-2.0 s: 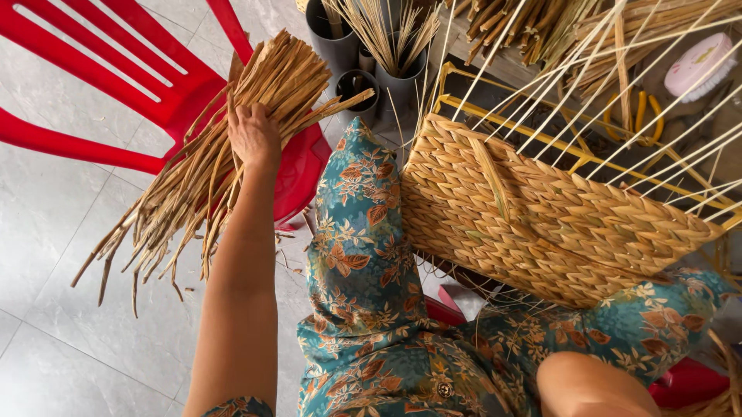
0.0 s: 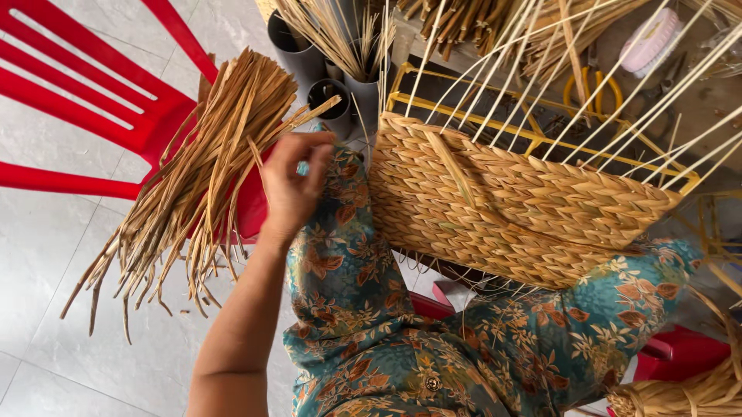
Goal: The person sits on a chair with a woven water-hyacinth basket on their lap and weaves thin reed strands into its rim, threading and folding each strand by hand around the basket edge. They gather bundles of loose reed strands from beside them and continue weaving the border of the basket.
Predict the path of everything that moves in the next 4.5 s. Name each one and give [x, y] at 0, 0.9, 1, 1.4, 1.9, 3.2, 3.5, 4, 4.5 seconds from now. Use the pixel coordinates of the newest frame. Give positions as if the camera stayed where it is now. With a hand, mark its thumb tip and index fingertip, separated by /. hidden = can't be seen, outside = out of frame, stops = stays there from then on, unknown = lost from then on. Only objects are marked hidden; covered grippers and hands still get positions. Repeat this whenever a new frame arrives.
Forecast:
long tan reed strand: hidden [616, 232] [615, 233] [603, 253] [604, 232] [598, 225] [602, 224] [599, 228] [547, 220]
left hand: [327, 150]/[326, 140] [432, 139]/[432, 129] [430, 141]/[431, 131] [435, 144]/[427, 133] [444, 149]/[442, 140] [444, 128]/[433, 118] [447, 127]/[438, 118] [455, 129]/[443, 121] [449, 128]/[446, 124]

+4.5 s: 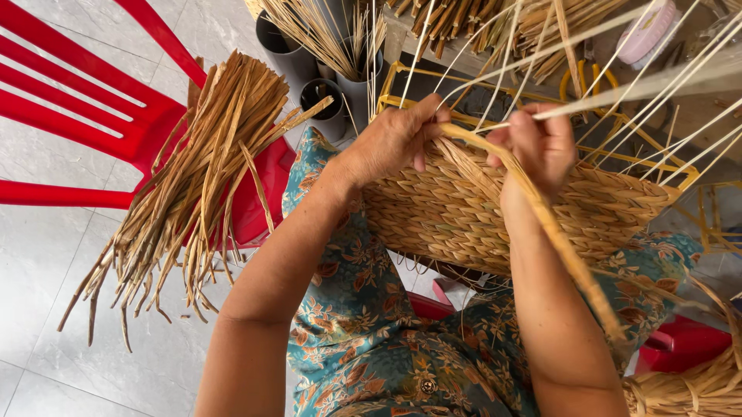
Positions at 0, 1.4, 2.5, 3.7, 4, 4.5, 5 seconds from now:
long tan reed strand: [545, 220] [535, 195] [580, 235] [592, 146] [595, 164] [617, 213] [619, 215]
left hand: [443, 128]/[440, 124] [451, 117]/[455, 106] [457, 145]/[459, 137] [462, 135]/[461, 127] [471, 132]/[463, 128] [481, 140]/[478, 132] [471, 140]/[466, 119]
right hand: [511, 118]/[509, 117] [529, 172]/[543, 172] [479, 146]/[484, 142] [526, 135]/[523, 132] [558, 161]/[542, 146] [527, 170]/[542, 157] [516, 179]/[531, 173]

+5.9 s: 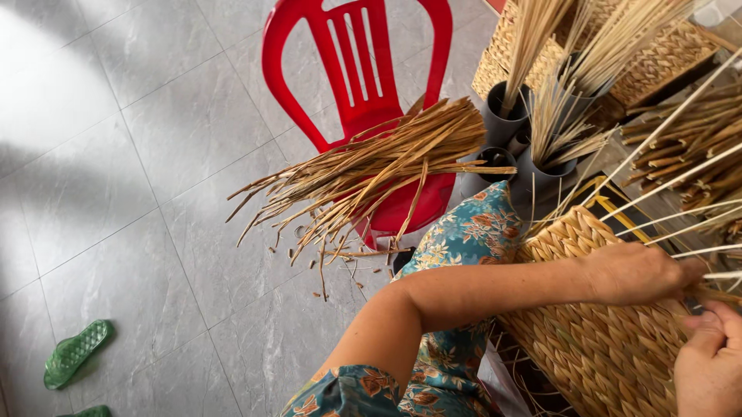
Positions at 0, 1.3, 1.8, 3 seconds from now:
woven water-hyacinth basket: [603, 324] [639, 364] stops
long tan reed strand: [713, 298] [639, 400] [571, 350] [686, 359]
left hand: [691, 300]/[696, 273] [666, 288]/[664, 278] [657, 285]/[651, 277] [662, 293]/[668, 277]
right hand: [710, 322]/[703, 317] outside [698, 385]/[664, 358] [655, 359]/[687, 364]

